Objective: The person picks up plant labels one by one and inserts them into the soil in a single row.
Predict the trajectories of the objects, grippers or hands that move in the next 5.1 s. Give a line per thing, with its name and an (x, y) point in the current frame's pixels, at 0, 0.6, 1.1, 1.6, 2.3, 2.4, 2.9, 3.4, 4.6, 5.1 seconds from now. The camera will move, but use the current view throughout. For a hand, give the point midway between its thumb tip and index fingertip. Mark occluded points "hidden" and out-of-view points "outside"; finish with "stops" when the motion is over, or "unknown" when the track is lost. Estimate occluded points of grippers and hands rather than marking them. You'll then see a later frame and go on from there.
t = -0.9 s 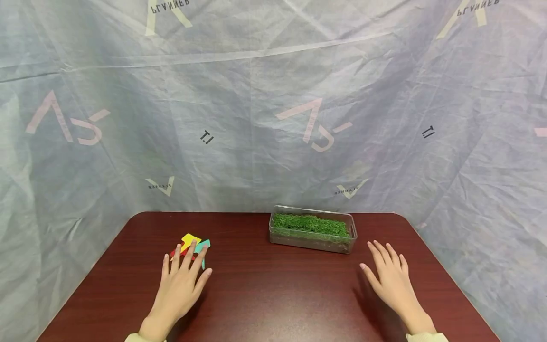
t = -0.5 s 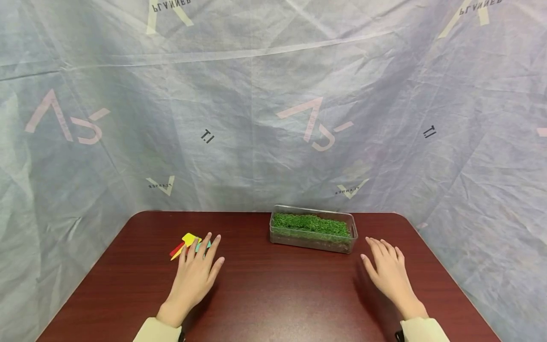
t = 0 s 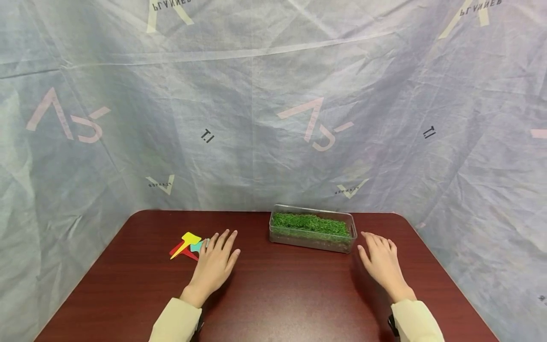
clear plastic planter tray with green grass: (312, 229) (312, 229) (312, 229) (312, 229) (312, 229) (312, 229) (312, 229) (311, 230) (303, 241) (298, 246)
left hand: (238, 242) (254, 231) (262, 225) (267, 222) (275, 224) (274, 224) (275, 225) (274, 227) (262, 233) (256, 240)
right hand: (362, 241) (357, 234) (357, 230) (355, 226) (354, 225) (354, 225) (354, 225) (353, 226) (345, 234) (341, 239)

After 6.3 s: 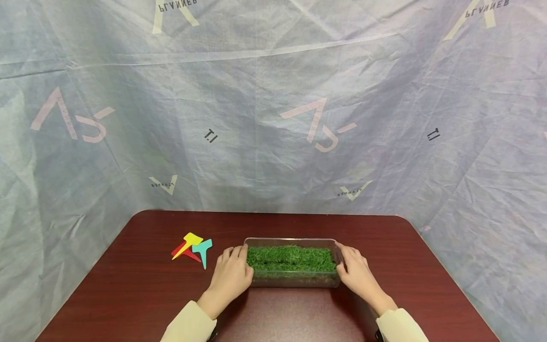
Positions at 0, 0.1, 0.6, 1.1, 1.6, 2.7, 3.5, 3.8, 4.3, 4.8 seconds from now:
left hand: (248, 255) (247, 256) (244, 261) (244, 262) (243, 258) (215, 248) (210, 256) stops

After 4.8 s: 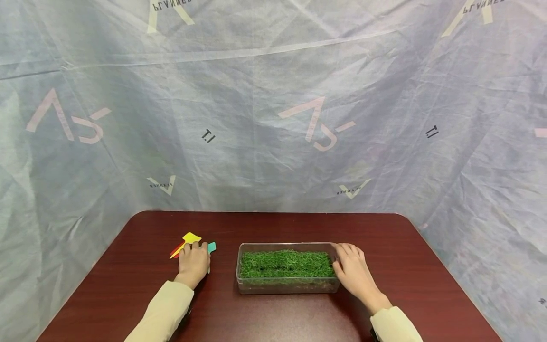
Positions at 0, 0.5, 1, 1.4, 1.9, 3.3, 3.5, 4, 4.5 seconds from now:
teal plant label: (210, 249) (210, 251) (210, 253) (210, 252) (210, 253) (223, 237) (228, 233) (240, 224) (257, 221)
left hand: (207, 253) (208, 253) (208, 255) (208, 253) (208, 249) (221, 234) (226, 231) (238, 223) (256, 221)

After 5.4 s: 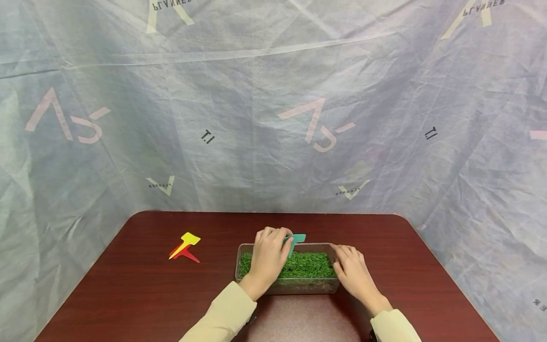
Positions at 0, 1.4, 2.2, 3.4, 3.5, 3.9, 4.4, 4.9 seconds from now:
teal plant label: (296, 240) (321, 255) (321, 258) stops
left hand: (294, 238) (320, 252) (320, 255) (316, 256) stops

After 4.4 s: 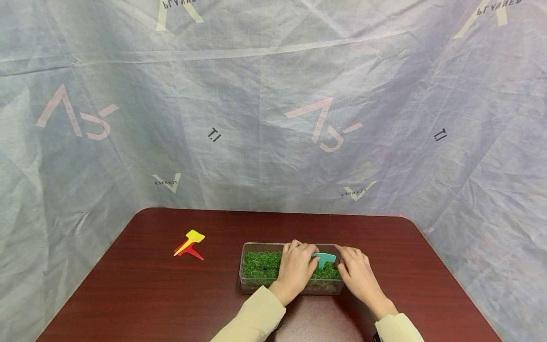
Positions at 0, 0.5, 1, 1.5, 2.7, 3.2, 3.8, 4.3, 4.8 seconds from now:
left hand: (321, 257) (320, 255) (301, 248) (265, 241) (208, 236) (198, 238) (197, 240) stops

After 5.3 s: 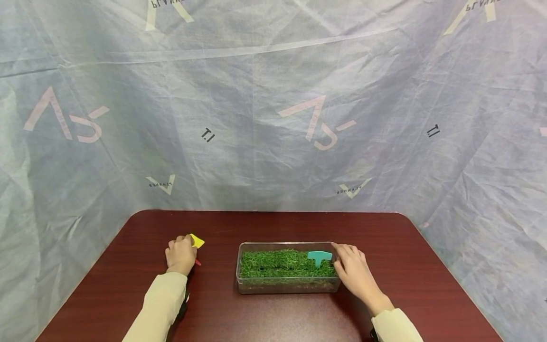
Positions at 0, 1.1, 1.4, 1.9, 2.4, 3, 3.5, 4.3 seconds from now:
yellow plant label: (196, 242) (199, 245) (200, 244) (204, 248) (208, 243) (219, 232) (232, 224) (259, 223)
left hand: (194, 246) (196, 241) (196, 240) (198, 238) (203, 235) (212, 226) (226, 219) (252, 220)

